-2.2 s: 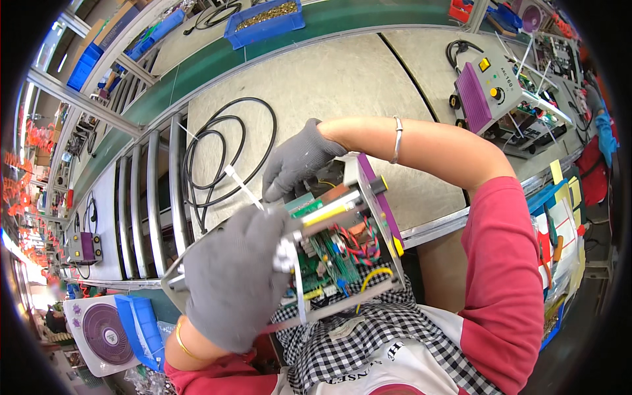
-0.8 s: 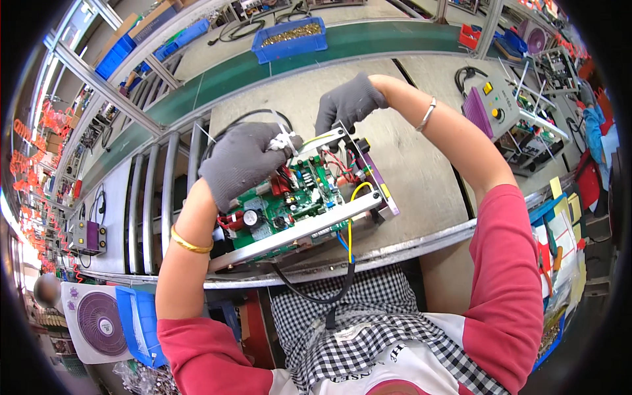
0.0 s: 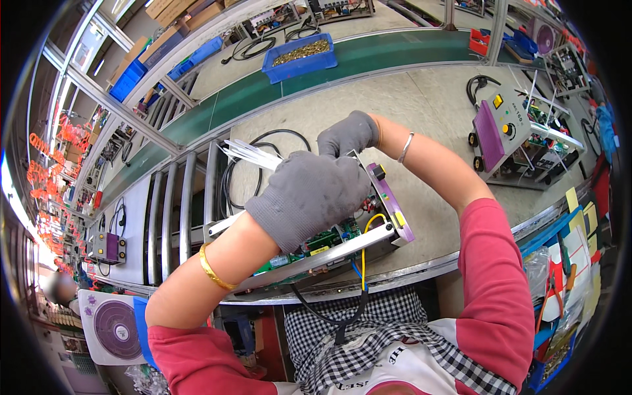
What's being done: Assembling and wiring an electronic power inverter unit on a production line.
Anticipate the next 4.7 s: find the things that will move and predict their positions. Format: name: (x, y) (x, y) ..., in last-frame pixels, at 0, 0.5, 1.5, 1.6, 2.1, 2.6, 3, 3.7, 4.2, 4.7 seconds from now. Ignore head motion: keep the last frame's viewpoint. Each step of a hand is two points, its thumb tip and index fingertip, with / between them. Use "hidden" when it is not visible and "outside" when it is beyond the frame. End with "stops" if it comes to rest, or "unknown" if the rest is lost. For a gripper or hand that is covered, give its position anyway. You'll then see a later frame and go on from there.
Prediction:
bundle of white zip ties: (259, 157) (236, 173) (314, 187) (312, 188) (281, 164) (286, 164) (281, 164) (302, 160) (317, 147) (311, 146)
left hand: (337, 187)/(345, 176) (325, 182)/(327, 170) (325, 199)/(314, 185) (324, 198)/(312, 183) (298, 168)/(290, 151) (297, 167)/(291, 150) (289, 169)/(284, 149) (309, 167)/(306, 140) (343, 169)/(346, 181) (329, 159)/(332, 145)
right hand: (343, 178)/(341, 178) (330, 141)/(322, 142) (340, 190)/(338, 177) (339, 192)/(339, 179) (355, 195)/(358, 187) (354, 197)/(356, 191) (346, 201)/(350, 196) (314, 181)/(305, 150) (332, 130)/(332, 125) (358, 121)/(365, 115)

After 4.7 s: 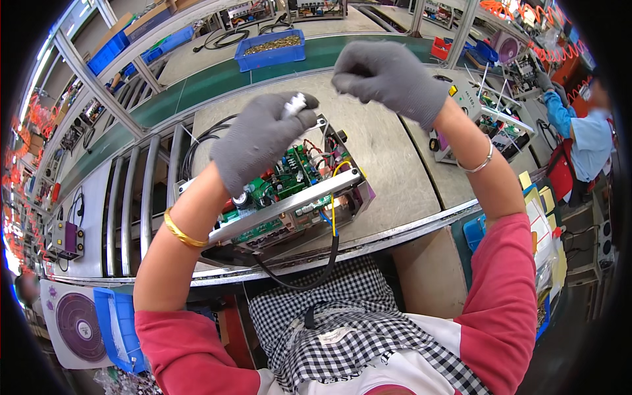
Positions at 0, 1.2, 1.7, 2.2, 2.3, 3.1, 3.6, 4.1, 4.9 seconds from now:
bundle of white zip ties: (294, 105) (330, 125) (332, 122) (328, 121) (327, 121) (302, 127) (309, 125) stops
left hand: (311, 114)/(311, 107) (332, 142)/(324, 125) (334, 139)/(326, 121) (340, 147)/(335, 127) (340, 142)/(331, 130) (320, 138)/(316, 138) (318, 140)/(317, 138) (319, 142)/(315, 143) (317, 147)/(312, 140)
right hand: (338, 83)/(343, 81) (348, 162)/(341, 163) (354, 159)/(346, 161) (343, 162)/(342, 158) (345, 160)/(340, 156) (325, 137)/(319, 117) (324, 143)/(320, 118) (326, 135)/(326, 128) (327, 115)/(328, 113)

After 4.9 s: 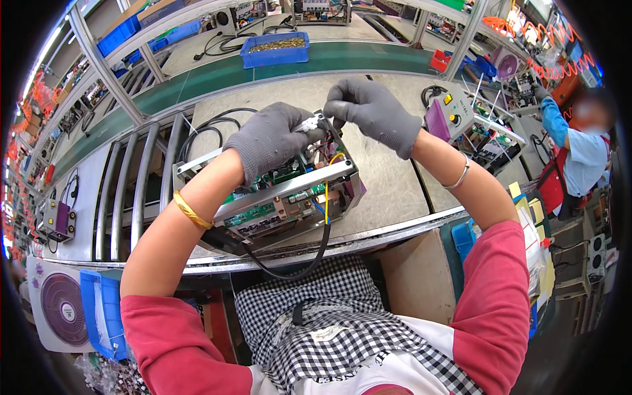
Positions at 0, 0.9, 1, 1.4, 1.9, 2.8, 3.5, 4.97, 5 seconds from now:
bundle of white zip ties: (309, 123) (289, 118) (289, 118) (290, 118) (310, 122) (247, 117) (262, 257) (309, 251) (314, 245)
black cable with yellow and blue leads: (290, 277) (290, 277) (290, 277) (290, 277) (290, 277) (290, 277) (294, 236) (333, 219) (335, 217)
left hand: (316, 140)/(312, 134) (299, 132)/(298, 124) (301, 131)/(299, 125) (305, 134)/(300, 128) (334, 140)/(318, 141) (282, 121)/(286, 108) (268, 255)/(261, 243) (318, 242)/(310, 224) (327, 236)/(319, 218)
right hand: (328, 111)/(329, 109) (320, 165)/(304, 168) (319, 164)/(308, 167) (322, 125)/(316, 118) (333, 121)/(327, 115) (369, 147)/(360, 142) (323, 223)/(321, 224) (357, 203)/(380, 179) (355, 202)/(380, 175)

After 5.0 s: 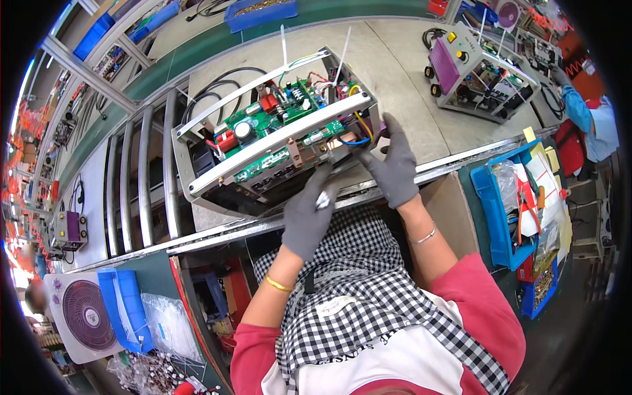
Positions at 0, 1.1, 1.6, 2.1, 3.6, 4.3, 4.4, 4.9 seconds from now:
bundle of white zip ties: (323, 199) (329, 157) (303, 217) (281, 235) (266, 209) (270, 222) (270, 217) (260, 211)
black cable with yellow and blue leads: (341, 165) (360, 151) hidden hidden hidden hidden hidden hidden
left hand: (335, 187)/(325, 170) (349, 152)/(350, 166) (311, 221)/(287, 188) (292, 234)/(284, 214) (270, 207)/(256, 208) (270, 220)/(253, 215) (269, 217)/(252, 214) (260, 208)/(252, 212)
right hand: (363, 149)/(386, 118) (372, 150)/(382, 130) (309, 217)/(304, 208) (318, 188)/(313, 185) (283, 196)/(278, 188) (284, 192)/(284, 186) stops

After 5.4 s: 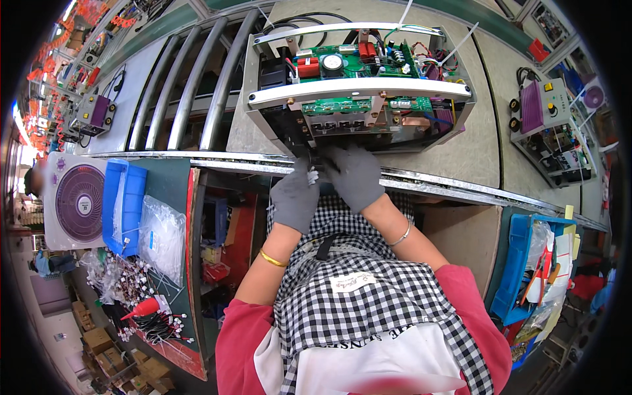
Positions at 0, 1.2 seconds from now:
bundle of white zip ties: (312, 177) (328, 215)
left hand: (310, 174)/(303, 166) (316, 158)/(322, 160)
right hand: (327, 161)/(326, 151) (339, 166)/(338, 158)

